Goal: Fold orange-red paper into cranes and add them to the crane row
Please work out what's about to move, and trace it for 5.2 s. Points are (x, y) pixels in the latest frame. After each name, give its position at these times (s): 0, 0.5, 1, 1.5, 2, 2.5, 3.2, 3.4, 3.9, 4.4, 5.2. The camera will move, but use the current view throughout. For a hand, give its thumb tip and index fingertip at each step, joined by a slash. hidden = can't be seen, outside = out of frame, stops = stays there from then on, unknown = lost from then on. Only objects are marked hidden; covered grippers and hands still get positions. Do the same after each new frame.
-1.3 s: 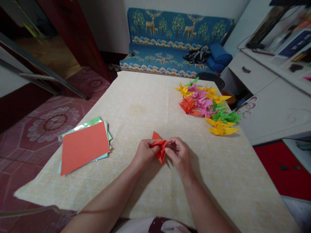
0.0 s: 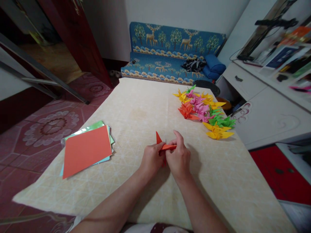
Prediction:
folded orange-red origami paper: (163, 147) (163, 148) (163, 154) (164, 154) (165, 157) (165, 156) (161, 147) (161, 146) (162, 148) stops
left hand: (164, 152)/(170, 147) (164, 154)/(169, 153) (171, 154)/(169, 157) (173, 155)/(170, 158) (175, 160)/(170, 162) (173, 155)/(171, 157) (166, 147)/(164, 147) (166, 149)/(163, 147) (167, 151)/(163, 147) (165, 150)/(167, 150) (164, 146)/(166, 151)
right hand: (171, 146)/(173, 132) (177, 146)/(173, 144) (168, 148)/(169, 140) (168, 145)/(166, 145) (172, 142)/(170, 144) (179, 140)/(175, 144) (169, 146)/(168, 146) (170, 148)/(168, 146) (173, 149)/(168, 147) (172, 149)/(168, 148) (170, 147)/(171, 145)

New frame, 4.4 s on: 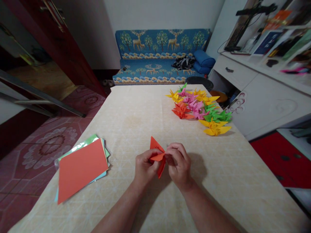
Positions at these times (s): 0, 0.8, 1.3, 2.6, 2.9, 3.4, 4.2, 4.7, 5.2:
left hand: (162, 157)/(164, 156) (160, 153)/(163, 158) (159, 154)/(161, 154) (161, 155)/(163, 154) (163, 155)/(163, 154) (165, 157)/(164, 155) (165, 156)/(165, 154) (160, 149)/(158, 146) (159, 149)/(159, 146)
right hand: (168, 155)/(164, 155) (166, 153)/(168, 151) (162, 157)/(161, 155) (165, 153)/(166, 148) (164, 154)/(164, 150) (164, 155)/(164, 152) (167, 155)/(166, 150) (161, 151)/(163, 156) (161, 152)/(164, 159)

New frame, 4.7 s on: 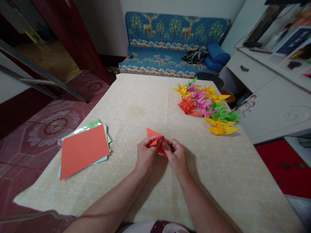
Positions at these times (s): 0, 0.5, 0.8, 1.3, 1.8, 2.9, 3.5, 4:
folded orange-red origami paper: (157, 142) (158, 143) (157, 143) (159, 151) (163, 157) (166, 155) (165, 141) (163, 148)
left hand: (162, 141)/(161, 137) (162, 141)/(162, 138) (161, 141)/(161, 141) (166, 146)/(166, 148) (172, 158)/(168, 159) (170, 150)/(169, 158) (161, 147)/(165, 144) (161, 146)/(161, 145)
right hand: (164, 143)/(165, 148) (164, 145)/(166, 151) (162, 149)/(163, 151) (165, 145)/(166, 143) (170, 143)/(169, 146) (177, 138)/(172, 145) (173, 146)/(173, 146) (168, 147)/(171, 149)

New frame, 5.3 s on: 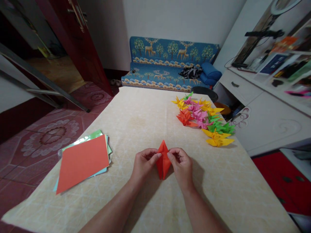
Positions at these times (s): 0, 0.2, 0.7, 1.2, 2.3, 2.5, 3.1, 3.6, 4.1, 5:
folded orange-red origami paper: (163, 160) (164, 160) (164, 163) (162, 164) (160, 167) (161, 167) (160, 166) (162, 166) (160, 164) (159, 169)
left hand: (161, 154)/(161, 153) (161, 154)/(161, 155) (161, 154)/(160, 156) (158, 155)/(159, 151) (155, 163)/(169, 156) (156, 164)/(169, 159) (160, 179)/(168, 160) (159, 210)/(165, 168) (145, 183)/(156, 174) (135, 173)/(143, 166)
right hand: (169, 153)/(169, 153) (168, 154)/(167, 155) (168, 153)/(167, 158) (164, 155)/(167, 159) (165, 164)/(164, 164) (165, 173)/(161, 174) (160, 182)/(158, 168) (165, 212)/(156, 203) (167, 182)/(157, 176) (173, 167)/(172, 173)

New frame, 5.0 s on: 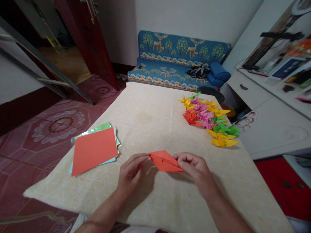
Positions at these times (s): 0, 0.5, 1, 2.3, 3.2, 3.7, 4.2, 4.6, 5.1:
folded orange-red origami paper: (165, 162) (172, 162) stops
left hand: (143, 164)/(151, 158) (161, 171)/(171, 160) (173, 175)/(182, 160) (154, 166)/(157, 151) (169, 165)/(172, 163) (166, 162)/(170, 165) (165, 165)/(168, 165) (162, 158)/(164, 156) (165, 165)/(169, 164)
right hand: (179, 162)/(178, 167) (179, 156)/(181, 144) (156, 164)/(169, 145) (185, 177)/(190, 160) (176, 165)/(173, 165) (174, 165)/(172, 167) (173, 168)/(172, 169) stops

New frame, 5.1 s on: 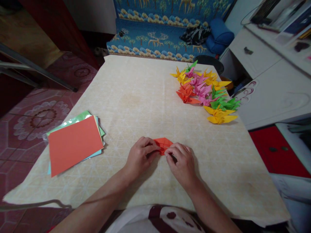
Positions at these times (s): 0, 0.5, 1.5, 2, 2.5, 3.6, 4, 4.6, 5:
left hand: (158, 151)/(162, 149) (157, 150)/(160, 150) (156, 147)/(158, 147) (160, 147)/(159, 147) (159, 147)/(159, 146) (147, 136)/(147, 130) (162, 143)/(158, 134) (155, 149)/(161, 148) (155, 160)/(160, 152)
right hand: (169, 152)/(166, 155) (168, 151)/(167, 155) (169, 150)/(169, 153) (169, 150)/(170, 150) (169, 148)/(172, 148) (168, 143)/(171, 147) (166, 153)/(169, 159) (168, 160)/(164, 153) (166, 159)/(161, 156)

